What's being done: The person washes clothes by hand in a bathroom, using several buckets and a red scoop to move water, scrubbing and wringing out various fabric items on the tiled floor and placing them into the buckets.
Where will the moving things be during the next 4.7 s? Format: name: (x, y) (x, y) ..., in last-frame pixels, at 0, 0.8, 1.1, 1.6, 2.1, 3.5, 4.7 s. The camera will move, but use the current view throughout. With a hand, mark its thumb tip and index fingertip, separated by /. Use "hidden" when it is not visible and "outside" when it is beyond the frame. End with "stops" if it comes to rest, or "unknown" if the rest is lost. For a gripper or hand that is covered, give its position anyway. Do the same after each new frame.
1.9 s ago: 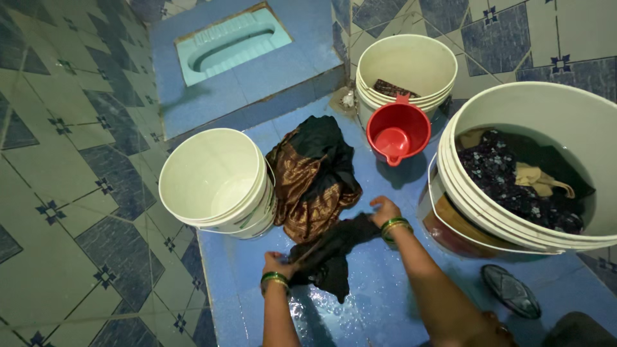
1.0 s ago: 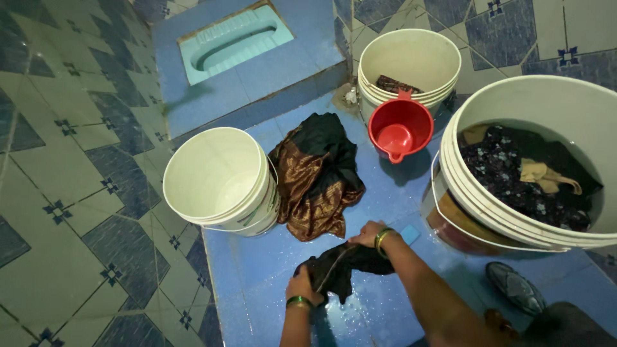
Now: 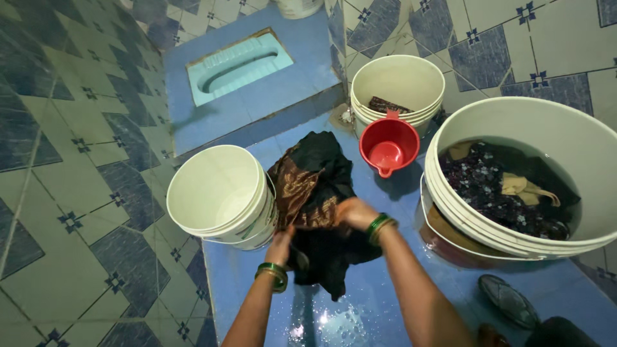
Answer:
small black garment: (330, 253) (341, 242) (366, 216) (341, 245) (326, 237) (365, 221) (328, 163)
left hand: (295, 236)/(287, 229) (339, 219)/(320, 205) (347, 223)/(337, 203) (304, 255)/(332, 284) (288, 241)/(317, 227) (358, 220)/(368, 217) (342, 162)/(299, 144)
right hand: (339, 220)/(338, 223) (385, 256)/(388, 236) (399, 217)/(385, 214) (356, 199)/(346, 206) (311, 219)/(325, 209) (362, 208)/(352, 195) (341, 145)/(349, 132)

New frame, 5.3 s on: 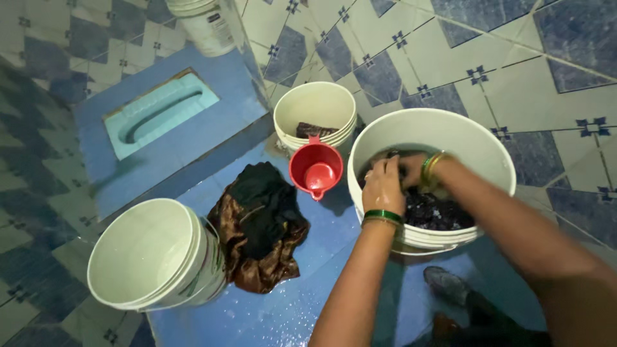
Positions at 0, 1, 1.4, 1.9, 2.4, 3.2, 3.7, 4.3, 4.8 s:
beige garment: hidden (452, 117) (454, 111) (453, 138) hidden hidden (439, 196) (431, 170) (429, 176)
dark floral garment: (430, 205) (435, 151) (418, 141) (412, 146) (421, 200) (410, 167) (392, 172) (397, 174) (406, 181)
left hand: (394, 184)/(397, 159) (391, 190)/(383, 166) (407, 197)/(384, 164) (407, 173)/(380, 163) (389, 173)/(382, 170) (417, 185)/(372, 144) (389, 175)/(361, 153) (391, 181)/(369, 149) (390, 187)/(378, 156)
right hand: (401, 190)/(389, 168) (459, 98)/(451, 94) (464, 84)/(463, 81) (443, 71)/(440, 101) (402, 192)/(388, 172) (397, 140)/(391, 139) (417, 164)/(416, 155) (411, 153)/(414, 149) (425, 191)/(424, 176)

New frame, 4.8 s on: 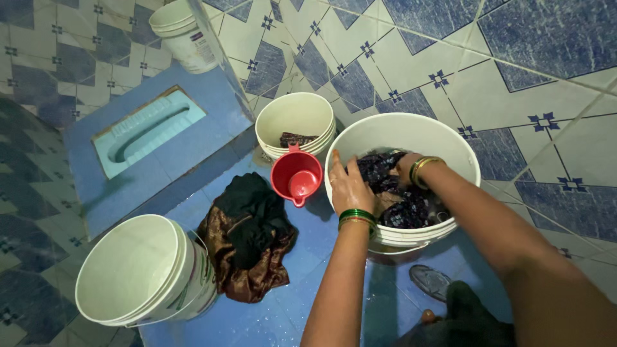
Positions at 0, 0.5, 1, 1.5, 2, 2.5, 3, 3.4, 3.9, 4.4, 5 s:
beige garment: (403, 171) (399, 179) (387, 150) (253, 164) (271, 282) (279, 304) (277, 306) (298, 293) (299, 303) (303, 293) (295, 318)
dark floral garment: (386, 178) (388, 200) (366, 193) stops
left hand: (366, 184)/(353, 155) (364, 187)/(357, 160) (402, 191)/(367, 162) (236, 180)/(232, 169) (263, 305)/(255, 295) (283, 335)/(278, 329) outside (288, 345)/(280, 339) outside outside outside
right hand: (404, 187)/(404, 173) (379, 165)/(392, 161) (369, 107)/(376, 96) (248, 91)/(232, 68) (305, 241)/(307, 241) (335, 280)/(323, 267) (269, 304)/(269, 294) (315, 251)/(321, 255) (306, 297)/(291, 275) (295, 311)/(283, 308) (304, 292)/(295, 281)

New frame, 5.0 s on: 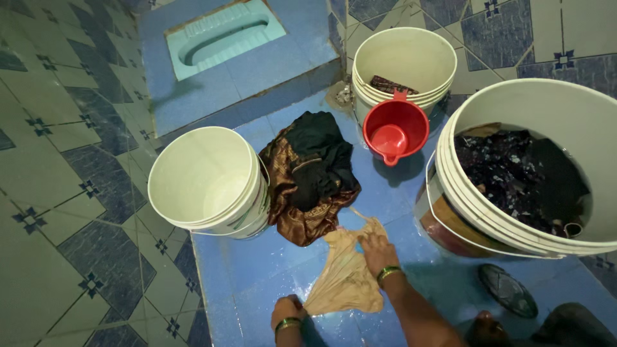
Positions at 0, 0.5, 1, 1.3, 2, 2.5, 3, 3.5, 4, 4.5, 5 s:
beige garment: (347, 275) (347, 270) (357, 261) (357, 266) (333, 246) (313, 223) (308, 227) (295, 236) (295, 249) (309, 222) (330, 223)
left hand: (301, 309)/(300, 305) (308, 308)/(301, 303) (306, 305)/(299, 302) (308, 309)/(298, 305) (281, 241)/(294, 237) (300, 224)/(311, 213) (303, 220)/(321, 213) (276, 225)/(292, 214) (278, 231)/(291, 221) (293, 208)/(310, 203) (319, 202)/(326, 192)
right hand: (364, 253)/(356, 239) (355, 265)/(340, 253) (330, 297)/(316, 289) (395, 229)/(397, 218) (341, 224)/(341, 220) (310, 228)/(309, 209) (311, 223)/(318, 228) (277, 248)/(289, 255) (287, 256)/(298, 232) (300, 230)/(306, 228) (328, 184)/(321, 192)

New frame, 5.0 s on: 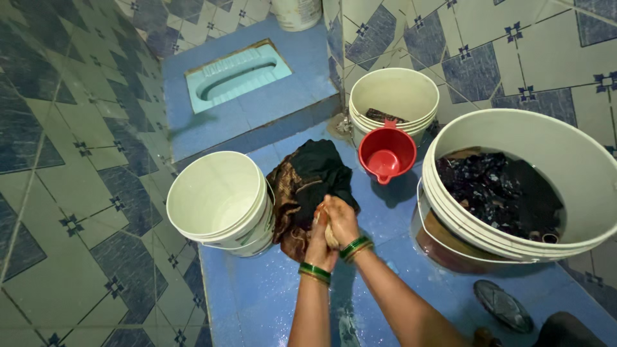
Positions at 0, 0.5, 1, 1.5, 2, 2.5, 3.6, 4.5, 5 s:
beige garment: (331, 234) (336, 231) (338, 229) (331, 234) (339, 243) (342, 232) (337, 225) (334, 264) (339, 267)
left hand: (321, 214)/(327, 207) (351, 238)/(351, 231) (351, 248)/(335, 223) (302, 242)/(299, 238) (333, 256)/(329, 240) (315, 236)/(303, 236) (286, 228)/(288, 218) (327, 331)/(319, 328) (317, 334)/(294, 320)
right hand: (329, 199)/(322, 207) (320, 201)/(333, 215) (344, 187)/(349, 207) (360, 202)/(355, 196) (336, 216)/(328, 209) (367, 184)/(361, 178) (337, 273)/(332, 270) (399, 271)/(395, 263) (325, 315)/(314, 311)

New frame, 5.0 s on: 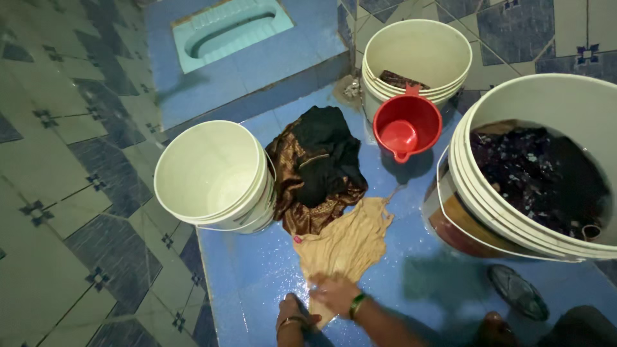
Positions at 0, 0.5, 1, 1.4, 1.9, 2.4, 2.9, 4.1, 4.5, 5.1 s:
beige garment: (344, 249) (351, 247) (347, 257) (359, 254) (351, 266) (295, 197) (294, 150) (321, 184) (305, 179) (298, 183)
blue soap bar: hidden hidden (369, 228) (366, 241) (363, 260) (363, 260) (363, 260) hidden hidden hidden
left hand: (320, 317)/(295, 301) (321, 313)/(292, 295) (319, 305)/(295, 299) (330, 299)/(317, 287) (322, 269)/(306, 272) (296, 195)/(313, 190) (283, 139)/(307, 131) (276, 165)/(309, 158) (308, 175)/(323, 171) (299, 173)/(316, 172)
right hand: (328, 299)/(316, 294) (333, 258)/(330, 256) (380, 234)/(374, 216) (406, 224)/(408, 209) (335, 256)/(342, 242) (307, 181)/(299, 160) (304, 134)/(313, 140) (281, 209)/(297, 203) (323, 175)/(327, 184) (307, 194)/(314, 194)

